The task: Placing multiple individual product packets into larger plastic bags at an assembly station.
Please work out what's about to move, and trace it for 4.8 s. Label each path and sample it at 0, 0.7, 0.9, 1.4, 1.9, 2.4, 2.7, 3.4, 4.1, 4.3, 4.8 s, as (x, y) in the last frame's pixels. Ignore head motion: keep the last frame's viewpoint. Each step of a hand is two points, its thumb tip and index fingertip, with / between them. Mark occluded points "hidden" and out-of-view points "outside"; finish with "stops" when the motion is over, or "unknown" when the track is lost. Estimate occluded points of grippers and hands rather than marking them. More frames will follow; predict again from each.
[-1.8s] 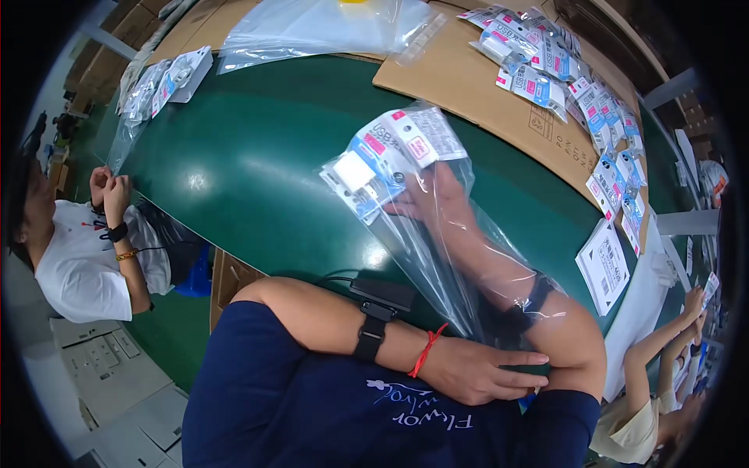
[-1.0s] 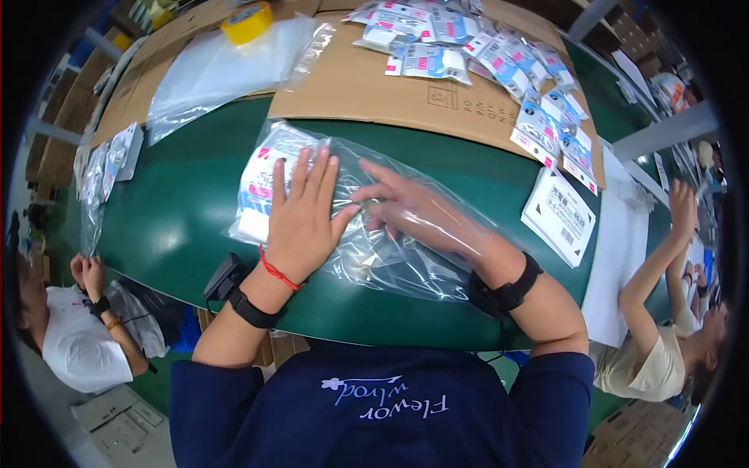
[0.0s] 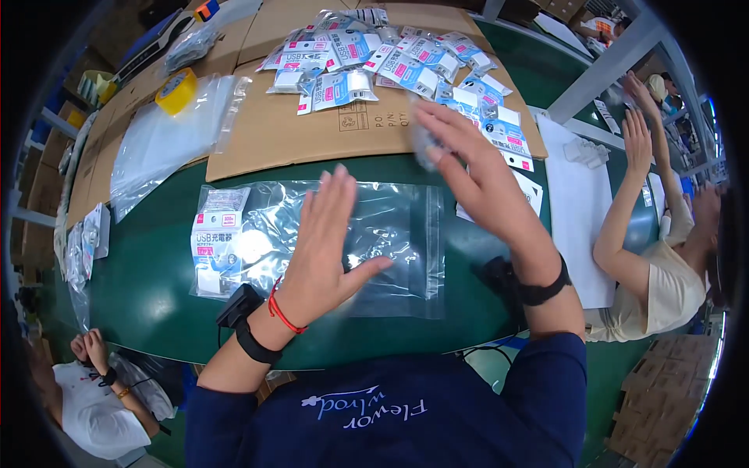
large clear plastic bag: (322, 243) (322, 243) (322, 243) (322, 243) (322, 243) (322, 243) (322, 243) (322, 243) (313, 244) (313, 242) (289, 260)
USB charger packet: (426, 138) (293, 192) (269, 192) (287, 192) (315, 214) (357, 224) (373, 232) (435, 197) (444, 269) (437, 269) (314, 265)
USB charger packet: (337, 90) (333, 89) (327, 123) (347, 107) (364, 170) (346, 168) (373, 174) (419, 256) hidden hidden hidden
left hand: (384, 252)/(367, 188) (280, 194)/(289, 174) (261, 196)/(276, 175) (274, 193)/(296, 175) (295, 203)/(320, 182) (353, 224)/(350, 203) (371, 230)/(361, 202) (370, 223)/(360, 208) (399, 264)/(395, 259) (400, 272)/(395, 266) (423, 314)/(425, 300)
right hand: (438, 159)/(423, 119) (338, 98)/(336, 73) (353, 145)/(342, 114) (347, 130)/(344, 109) (364, 214)/(350, 196) (390, 218)/(381, 155) (390, 208)/(390, 161) (456, 169)/(454, 143) (428, 248)/(415, 227) (413, 252)/(397, 233) (306, 240)/(302, 222)

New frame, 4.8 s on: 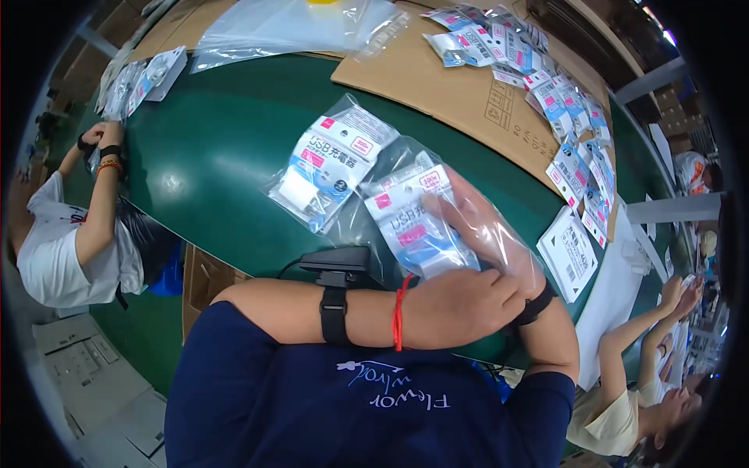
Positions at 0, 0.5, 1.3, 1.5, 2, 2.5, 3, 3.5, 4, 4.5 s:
large clear plastic bag: (392, 205) (406, 197) (412, 194) (401, 205) (409, 197) (414, 179) stops
USB charger packet: (419, 222) (395, 177) (360, 144) (333, 124) (323, 134) stops
USB charger packet: (568, 175) (568, 175) (568, 175) (568, 175) (570, 172) (479, 155) (454, 171) (474, 217) (478, 240) (444, 286)
USB charger packet: hidden hidden hidden hidden (574, 117) (574, 117) (528, 114) (504, 148) (523, 190) (488, 210)
left hand: (492, 314)/(502, 303) (497, 326)/(505, 314) (469, 237)/(489, 204) (387, 173)/(397, 126) (446, 282)/(478, 242) (472, 201)/(464, 148) (438, 156)/(451, 154) (463, 161)/(483, 168) (481, 217)/(484, 179) (460, 170)/(479, 158)
right hand: (427, 197)/(419, 176) (422, 171)/(415, 167) (426, 183)/(409, 174) (448, 241)/(435, 222) (556, 211)/(561, 194) (541, 201)/(533, 160) (527, 138)/(525, 115) (501, 207)/(508, 157) (532, 213)/(527, 182) (476, 269)/(458, 240)

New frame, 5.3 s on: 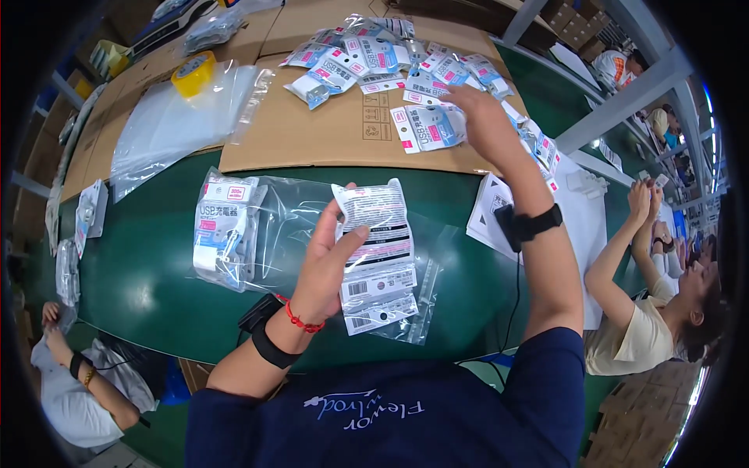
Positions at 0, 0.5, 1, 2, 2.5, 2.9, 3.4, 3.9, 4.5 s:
large clear plastic bag: (304, 240) (304, 240) (304, 240) (304, 240) (315, 251) (319, 254) (306, 256) (307, 254) (312, 257)
USB charger packet: (382, 310) (377, 311) (363, 303) hidden hidden hidden hidden hidden hidden
USB charger packet: (376, 238) (371, 237) (339, 228) (431, 270) (436, 253) (399, 257) (343, 239) (311, 206) hidden
USB charger packet: (429, 126) (429, 125) (401, 200) (458, 319) (466, 297) (439, 300) (383, 288) (338, 262) (293, 257)
left hand: (365, 231)/(356, 189) (364, 231)/(353, 185) (327, 204)/(337, 170) (339, 266)/(334, 226) (388, 287)/(382, 284) (396, 301)/(394, 294) (398, 368)/(397, 364) (432, 328)/(441, 337) (431, 339)/(440, 349)
right hand: (454, 121)/(444, 102) (440, 153)/(435, 124) (438, 266)/(421, 215) (461, 300)/(444, 274) (470, 278)/(461, 263) (432, 288)/(419, 275) (386, 263)/(376, 253) (346, 238)/(342, 234) (323, 263)/(323, 261)

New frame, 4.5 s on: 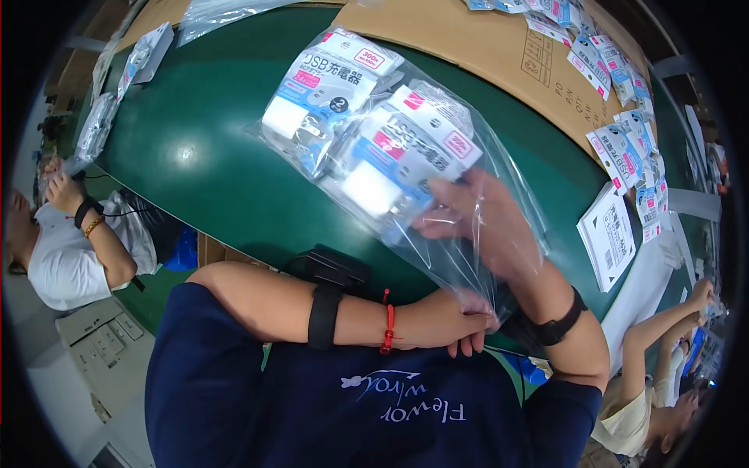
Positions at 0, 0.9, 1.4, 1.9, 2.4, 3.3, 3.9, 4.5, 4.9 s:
large clear plastic bag: (404, 164) (421, 175) (421, 175) (421, 175) (421, 175) (421, 175) (423, 167) (444, 178) (429, 157)
USB charger packet: (614, 156) (609, 146) (432, 93) (512, 167) (532, 193) (549, 225) (566, 285) (541, 288) (506, 234)
USB charger packet: hidden (665, 171) (644, 151) (640, 91) (577, 143) (605, 169) (578, 232) hidden hidden
left hand: (495, 317)/(493, 330) (513, 245)/(532, 205) (418, 95)/(440, 74) (517, 144)/(554, 160) (526, 187)/(526, 136) (545, 213)/(545, 181) (486, 259)/(480, 241) (507, 264)/(514, 259) (510, 285)/(524, 274)
right hand: (436, 181)/(427, 177) (593, 197)/(614, 159) (648, 188)/(657, 164) (670, 129)/(656, 112) (596, 221)/(593, 150) (587, 221)/(594, 171) (589, 262)/(591, 231) (537, 270)/(528, 242) (503, 227)/(501, 186)

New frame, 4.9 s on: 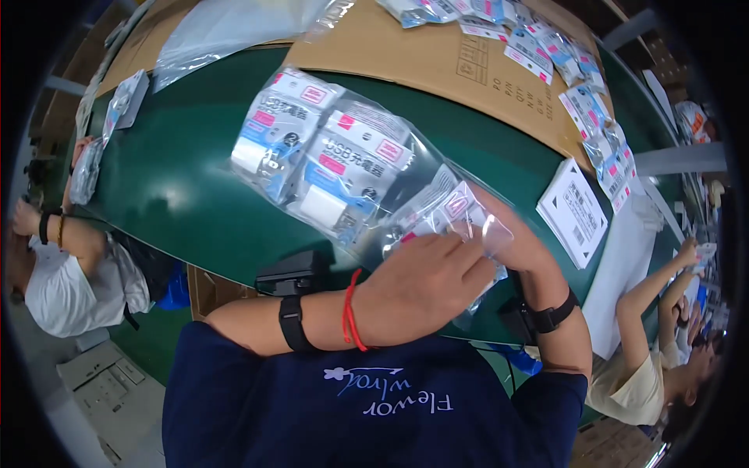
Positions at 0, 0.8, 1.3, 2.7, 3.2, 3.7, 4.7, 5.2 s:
large clear plastic bag: (369, 175) (363, 173) (359, 173) (362, 170) (361, 168) (361, 163) (326, 167) (282, 140)
USB charger packet: (279, 131) (279, 131) (279, 131) (279, 131) (279, 131) (279, 131) (231, 126) (174, 135)
USB charger packet: (456, 234) (402, 204) (390, 195) (368, 166) (359, 164) (353, 155) (316, 136) hidden
left hand: (464, 281)/(475, 268) (461, 307)/(476, 288) (464, 307)/(479, 287) (480, 308)/(497, 283) (481, 300)/(504, 274) (448, 277)/(462, 215) (358, 146)/(352, 102) (265, 104)/(258, 73)
right hand: (450, 227)/(444, 190) (435, 205)/(423, 206) (425, 205)/(418, 211) (407, 166)/(392, 171) (392, 158)/(382, 169) (421, 173)/(400, 169) (436, 210)/(417, 201) (475, 202)/(456, 195)

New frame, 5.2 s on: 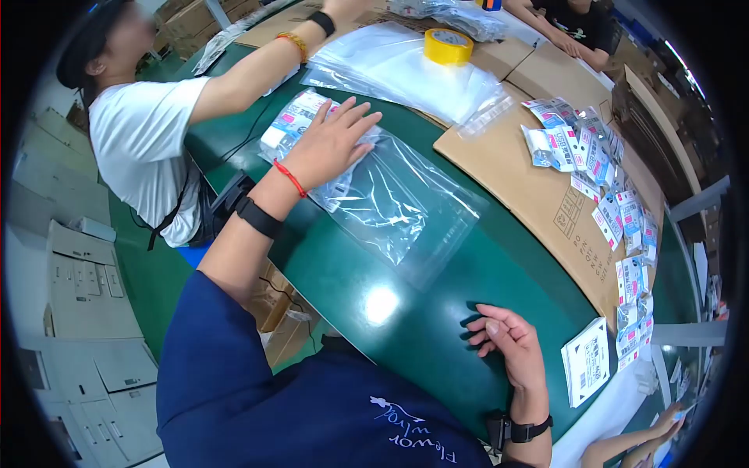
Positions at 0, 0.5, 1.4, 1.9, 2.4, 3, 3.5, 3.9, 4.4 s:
large clear plastic bag: (369, 181) (354, 168) (254, 87) stops
large clear plastic bag: (404, 76) (404, 76) (420, 76) (433, 82) (443, 75) (430, 229) (442, 288) (441, 250) (476, 243)
USB charger packet: (293, 123) (280, 117) (256, 117) hidden hidden hidden hidden hidden hidden
left hand: (372, 148)/(381, 120) (345, 135)/(352, 107) (438, 84)/(432, 82) (445, 61)/(438, 62) (430, 17)/(421, 21) (463, 235)/(456, 228) (419, 304)/(431, 259) (425, 250)/(448, 220) (437, 226)/(466, 199)

